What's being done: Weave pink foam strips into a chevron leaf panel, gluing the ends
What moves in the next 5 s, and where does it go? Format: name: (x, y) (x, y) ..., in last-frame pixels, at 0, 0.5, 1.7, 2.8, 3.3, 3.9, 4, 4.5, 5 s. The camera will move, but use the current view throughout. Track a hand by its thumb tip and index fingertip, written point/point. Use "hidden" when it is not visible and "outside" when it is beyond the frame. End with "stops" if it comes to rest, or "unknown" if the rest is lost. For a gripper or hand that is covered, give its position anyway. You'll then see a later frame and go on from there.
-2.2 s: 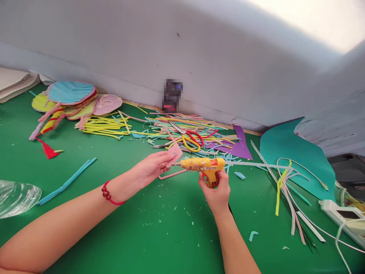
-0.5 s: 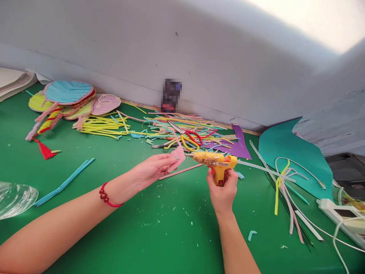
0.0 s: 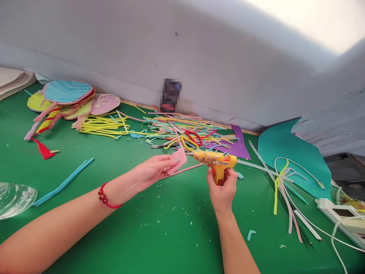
pink chevron leaf panel: (179, 159) (180, 161) (170, 157) (164, 171) (163, 173) (164, 176) (163, 177) (161, 175) (162, 174)
yellow hot glue gun: (217, 161) (218, 160) (227, 165) stops
bent pink strip: (182, 170) (182, 170) (182, 170) (178, 172) (177, 172) (177, 173) (177, 173) (175, 178) (170, 175)
left hand: (181, 165)/(171, 171) (181, 166)/(179, 170) (170, 160)/(168, 158) (166, 168)/(162, 169) (164, 170)/(161, 171) (162, 173)/(159, 174) (162, 173)/(159, 175) (151, 175)/(153, 166) (151, 171)/(152, 168)
right hand: (208, 172)/(221, 169) (208, 171)/(221, 168) (200, 167)/(197, 161) (184, 174)/(179, 172) (184, 174)/(179, 172) (184, 174)/(180, 172) (183, 174)/(179, 173) (183, 174)/(178, 172) (175, 175)/(171, 172)

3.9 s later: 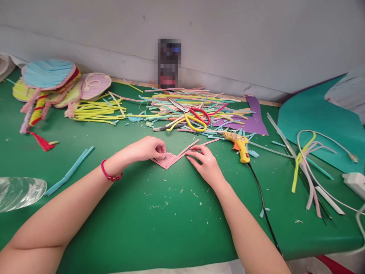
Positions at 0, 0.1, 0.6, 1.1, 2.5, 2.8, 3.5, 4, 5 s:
left hand: (166, 157)/(163, 158) (166, 157)/(163, 159) (154, 161)/(156, 151) (153, 156)/(155, 153) (151, 154)/(153, 156) (152, 154)/(153, 156) (151, 154)/(153, 155) (151, 153)/(152, 156) (146, 146)/(150, 151)
right hand: (190, 157)/(185, 155) (189, 157)/(185, 155) (188, 157)/(183, 155) (180, 159)/(175, 155) (181, 159)/(177, 159) (181, 159)/(177, 159) (181, 159)/(177, 158) (180, 159)/(176, 157) (202, 148)/(195, 148)

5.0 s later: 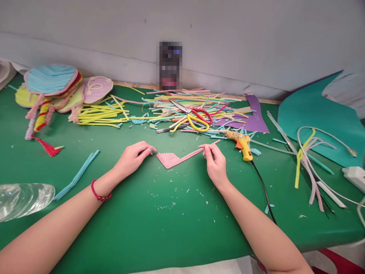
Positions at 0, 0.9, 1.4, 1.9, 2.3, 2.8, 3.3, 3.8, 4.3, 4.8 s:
pink chevron leaf panel: (168, 160) (168, 160) (168, 160) (168, 160) (169, 163) (169, 153) (167, 156) (159, 153) (180, 166) (200, 144)
bent pink strip: (184, 160) (184, 160) (184, 160) (183, 161) (185, 163) (187, 152) (186, 155) (180, 154) (194, 164) (215, 148)
red and yellow scissors: (194, 116) (194, 116) (197, 112) (206, 130) (216, 151) (217, 152) (222, 152) (222, 152) (232, 148) (267, 149)
left hand: (151, 148)/(155, 153) (147, 145)/(150, 149) (146, 143)/(150, 148) (161, 148)/(160, 148) (165, 155)/(166, 156) (167, 144)/(165, 146) (166, 146)/(163, 148) (158, 141)/(153, 143) (182, 151)/(181, 145) (189, 147)/(187, 145)
right hand: (207, 148)/(199, 148) (200, 123)/(198, 115) (199, 121)/(201, 113) unknown

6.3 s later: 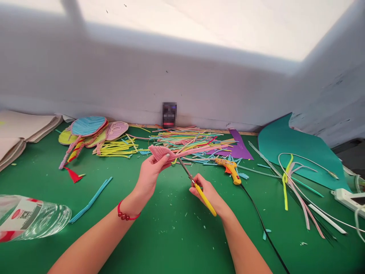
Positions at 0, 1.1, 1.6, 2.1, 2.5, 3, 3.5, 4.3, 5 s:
pink chevron leaf panel: (161, 153) (168, 159) (167, 159) (166, 159) (166, 158) (166, 159) (166, 158) (171, 160) (166, 157)
red and yellow scissors: (195, 185) (195, 184) (194, 185) (193, 185) (193, 186) (193, 185) (193, 182) (193, 173) (195, 170)
left hand: (171, 155)/(170, 153) (178, 162)/(176, 160) (178, 162)/(175, 160) (176, 161)/(174, 159) (177, 162)/(175, 159) (177, 161)/(174, 159) (177, 161)/(174, 159) (176, 160)/(176, 159) (172, 157)/(170, 156)
right hand: (186, 188)/(195, 188) (186, 186)/(196, 188) (185, 186)/(195, 188) (183, 187)/(194, 189) (183, 188)/(194, 189) (183, 188)/(194, 189) (185, 184)/(198, 187) (195, 178)/(196, 172) (196, 174)/(198, 171)

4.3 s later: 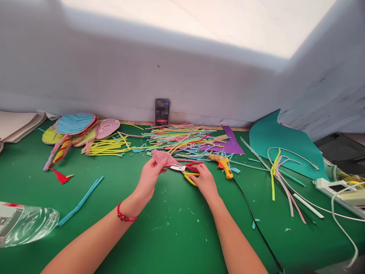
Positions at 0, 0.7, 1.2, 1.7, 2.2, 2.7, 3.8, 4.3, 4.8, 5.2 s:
pink chevron leaf panel: (164, 158) (159, 155) (165, 160) (170, 164) (173, 169) (173, 174) (175, 182) stops
red and yellow scissors: (186, 170) (189, 167) (192, 163) (198, 162) (201, 163) (201, 163) (200, 163) (195, 164) (197, 163) (198, 162)
straight pink strip: hidden hidden hidden hidden hidden hidden hidden hidden (175, 143) (190, 153)
left hand: (169, 157)/(169, 156) (165, 154)/(163, 153) (170, 159)/(167, 157) (175, 163)/(172, 162) (181, 170)/(177, 167) (180, 169)/(175, 171) (181, 156)/(183, 156) (181, 144)/(183, 145) (172, 139)/(171, 142) (181, 150)/(182, 152)
right hand: (189, 175)/(190, 168) (190, 170)/(192, 167) (196, 168)/(193, 162) (198, 163)/(196, 165) (184, 172)/(182, 173) (182, 175)/(181, 175) (196, 171)/(198, 166) (194, 175)/(191, 173) (197, 171)/(196, 170) (199, 161)/(197, 156)

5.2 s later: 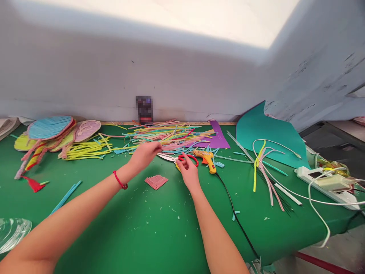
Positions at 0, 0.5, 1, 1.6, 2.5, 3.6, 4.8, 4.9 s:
straight pink strip: (170, 151) (195, 165) (169, 164) (163, 183) (161, 191) stops
left hand: (161, 149)/(162, 151) (145, 146)/(148, 142) (145, 183)/(146, 178) (146, 186)/(149, 179) (160, 219)/(159, 191) (160, 217)/(158, 188) (158, 211)/(158, 187) (158, 209)/(159, 186)
right hand: (178, 159)/(179, 154) (184, 158)/(181, 159) (174, 167)/(167, 161) (165, 184)/(167, 188) (164, 191)/(170, 199) stops

